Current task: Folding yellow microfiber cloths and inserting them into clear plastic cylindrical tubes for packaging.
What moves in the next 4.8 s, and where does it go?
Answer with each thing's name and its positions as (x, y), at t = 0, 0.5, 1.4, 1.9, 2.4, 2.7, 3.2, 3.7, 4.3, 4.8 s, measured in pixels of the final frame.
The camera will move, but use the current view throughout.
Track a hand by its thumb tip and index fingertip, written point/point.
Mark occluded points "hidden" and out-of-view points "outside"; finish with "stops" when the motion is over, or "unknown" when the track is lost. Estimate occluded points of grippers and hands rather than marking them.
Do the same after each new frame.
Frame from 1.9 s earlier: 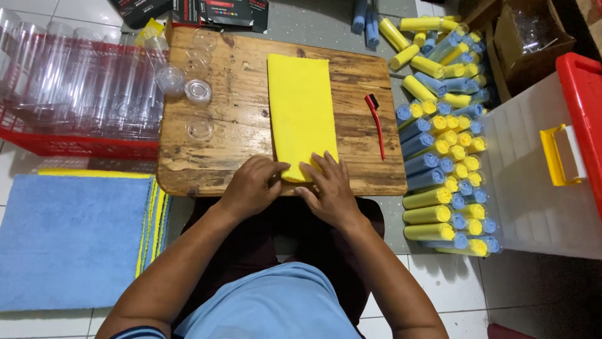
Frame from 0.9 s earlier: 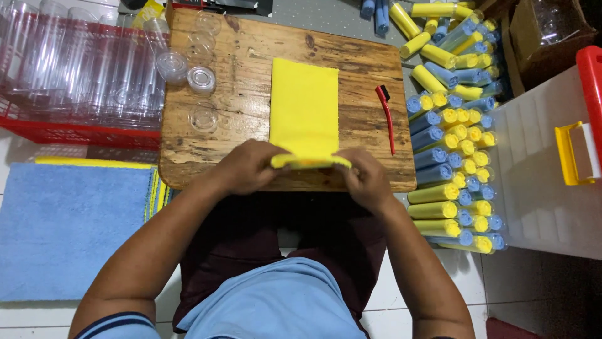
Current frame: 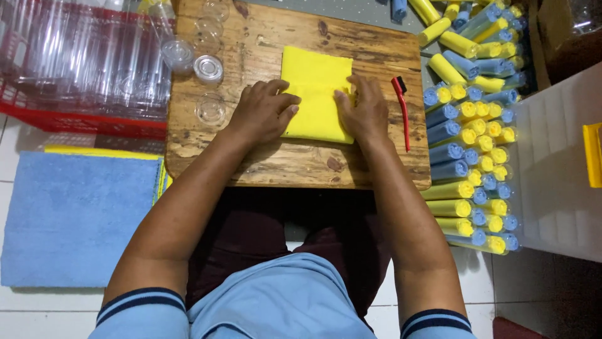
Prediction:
yellow microfiber cloth: (317, 96) (318, 96) (318, 97) (316, 95) (316, 95) (316, 95) (321, 98) (311, 117) (322, 120) (316, 112)
left hand: (295, 107)/(297, 102) (294, 106)/(296, 104) (298, 111)/(297, 104) (300, 119)/(296, 101) (297, 115)/(294, 94) (297, 114)/(295, 92) (307, 111)/(306, 107) (292, 110)/(304, 95) (305, 116)/(297, 110) (313, 139)/(317, 111)
right hand: (338, 93)/(348, 78) (289, 138)/(287, 137) (326, 170)/(325, 167) (300, 132)/(306, 107) (308, 117)/(316, 94) (314, 106)/(318, 93) (315, 78)/(325, 68) (333, 123)/(324, 110) (324, 155)/(324, 131) (307, 107)/(313, 85)

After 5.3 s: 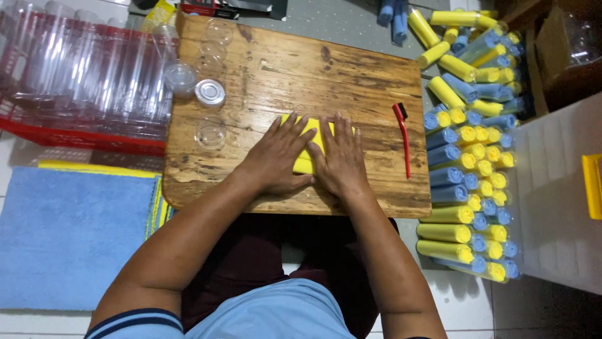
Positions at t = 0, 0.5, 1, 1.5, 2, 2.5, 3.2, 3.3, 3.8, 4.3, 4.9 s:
clear plastic tube: (167, 52) (167, 52) (167, 52) (169, 50) (153, 39) (204, 65) (277, 102) (274, 103) (267, 90) stops
stack of clear round lids: hidden hidden hidden hidden hidden hidden hidden hidden (215, 114) (244, 121) (234, 124)
left hand: (316, 185)/(315, 132) (311, 186)/(308, 140) (149, 86)/(139, 75) (174, 76)/(168, 66) (167, 78)/(166, 83) (173, 106)/(175, 90) (189, 112)/(190, 106) (185, 112)/(183, 104) (211, 131)/(199, 115) (157, 117)/(133, 106) (155, 118)/(149, 115)
right hand: (306, 144)/(321, 119) (316, 141)/(331, 113) (170, 37)/(181, 24) (143, 41)/(162, 18) (125, 16)/outside unknown

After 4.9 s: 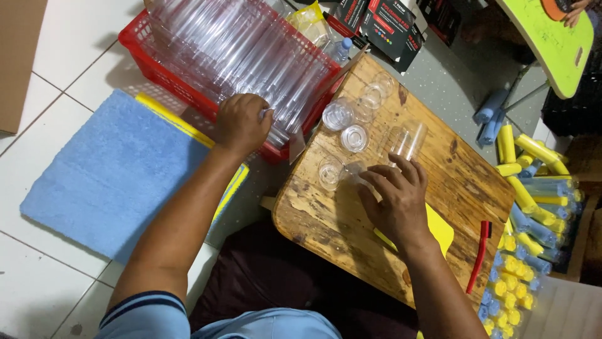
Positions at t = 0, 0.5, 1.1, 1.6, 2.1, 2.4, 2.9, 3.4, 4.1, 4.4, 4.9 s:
yellow microfiber cloth: (423, 229) (423, 229) (423, 229) (417, 231) (408, 228) (406, 226) (410, 243) (416, 241) (410, 233) (414, 230) (407, 227)
clear round lid: (265, 115) (288, 138) (325, 175) (324, 144) stops
left hand: (269, 115)/(266, 110) (346, 190)/(345, 185) (341, 199)/(341, 175) (386, 247)/(410, 238) (384, 242)/(398, 234) (386, 240)/(388, 234) (389, 262)/(386, 251) (402, 246)/(414, 239) (387, 240)/(394, 230) (395, 241)/(394, 230) (387, 237)/(391, 229)
right hand: (361, 186)/(361, 178) (371, 196)/(376, 188) (404, 235)/(413, 227) (408, 253)/(427, 234) (417, 265)/(429, 250) (406, 262)/(418, 250) (413, 274)/(418, 267) (432, 257)/(429, 251) (427, 249)/(431, 248) (400, 253)/(415, 242) (403, 247)/(411, 235)

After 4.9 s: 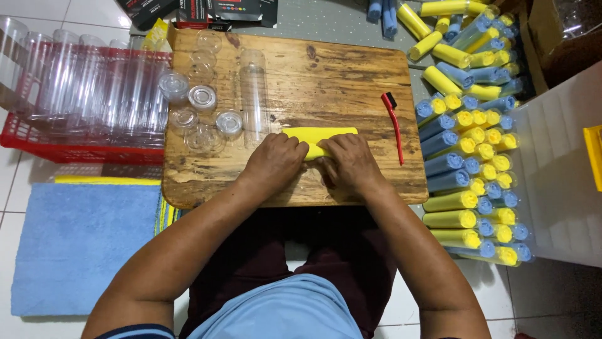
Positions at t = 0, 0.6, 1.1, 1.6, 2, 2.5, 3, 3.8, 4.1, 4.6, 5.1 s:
yellow microfiber cloth: (318, 142) (318, 140) (316, 138) (318, 138) (317, 138) (313, 144) (317, 145) (319, 151) (323, 154) (327, 155) (325, 127)
clear plastic tube: (255, 98) (255, 98) (255, 98) (255, 98) (255, 98) (255, 98) (255, 98) (255, 98) (286, 88) (283, 70) (264, 80)
left hand: (305, 161)/(299, 152) (303, 153)/(305, 137) (308, 145)/(307, 142) (311, 143)/(308, 132) (314, 134)/(309, 130) (305, 145)/(309, 138) (298, 152)/(301, 144) (293, 118)/(285, 99) (295, 104)/(269, 70) (286, 90)/(287, 73) (279, 95)/(284, 77)
right hand: (324, 161)/(322, 146) (320, 151)/(321, 138) (320, 138)/(321, 138) (324, 130)/(329, 132) (322, 129)/(322, 122) (320, 136)/(328, 134) (307, 158)/(309, 134) (303, 164)/(300, 142) (301, 166)/(293, 142) (302, 162)/(298, 143) (309, 128)/(317, 110)

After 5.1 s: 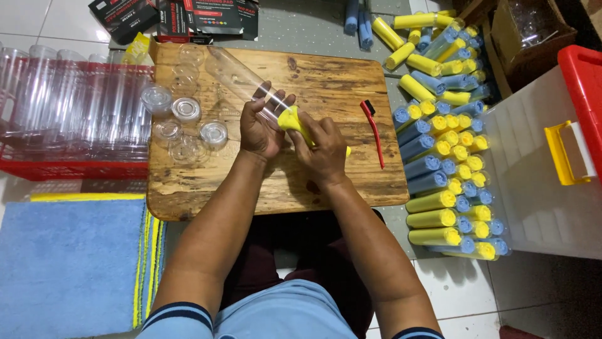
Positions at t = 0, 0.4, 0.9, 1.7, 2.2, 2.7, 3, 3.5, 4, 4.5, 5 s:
yellow microfiber cloth: (309, 131) (292, 129) (286, 134) (288, 123) (277, 126) (286, 122) (279, 117) (273, 119) (276, 114) (275, 112) (280, 108)
clear plastic tube: (247, 88) (238, 72) (224, 68) (257, 77) (239, 77) (266, 83) (255, 78) (254, 87) (266, 92) (262, 88) (267, 82)
left hand: (263, 102)/(267, 85) (274, 102)/(274, 89) (262, 99)/(266, 88) (268, 95)/(273, 89) (254, 90)/(259, 89) (287, 103)/(287, 102) (267, 95)/(277, 97) (247, 86)/(262, 89) (269, 95)/(277, 101) (263, 90)/(275, 94) (269, 89)/(274, 95)
right hand: (293, 133)/(300, 114) (278, 134)/(290, 118) (290, 155)/(297, 132) (286, 140)/(298, 127) (280, 153)/(290, 128) (292, 144)/(308, 129) (291, 145)/(303, 125) (287, 154)/(293, 139) (288, 148)/(296, 135) (294, 147)/(298, 136) (304, 142)/(319, 118)

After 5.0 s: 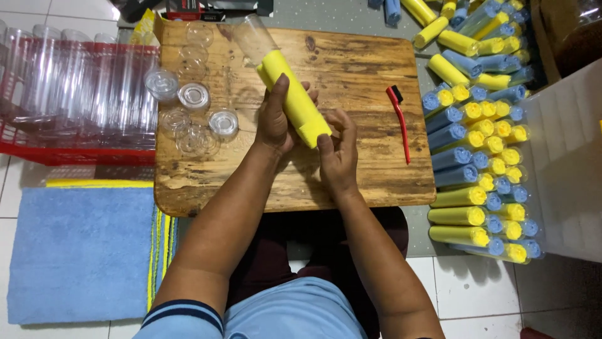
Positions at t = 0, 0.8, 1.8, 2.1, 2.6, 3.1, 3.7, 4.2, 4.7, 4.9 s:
yellow microfiber cloth: (294, 100) (288, 105) (285, 101) (290, 99) (284, 100) (292, 98) (302, 103) (311, 96) (318, 111) (317, 121)
clear plastic tube: (279, 75) (271, 86) (276, 83) (284, 86) (276, 86) (289, 91) (301, 97) (311, 96) (318, 111) (315, 121)
left hand: (284, 78)/(288, 84) (268, 80)/(282, 81) (272, 78)/(290, 89) (281, 78)/(293, 88) (269, 73)/(289, 88) (288, 78)/(302, 93) (299, 81)/(309, 96) (310, 89)/(312, 97) (294, 96)/(332, 115) (310, 146)/(312, 144)
right hand: (320, 138)/(338, 110) (304, 143)/(315, 126) (308, 144)/(317, 133) (309, 139)/(324, 127) (307, 146)/(308, 135) (311, 142)/(312, 133) (311, 141)/(320, 122) (319, 136)/(329, 122) (338, 128)/(334, 112) (346, 99)/(338, 93)

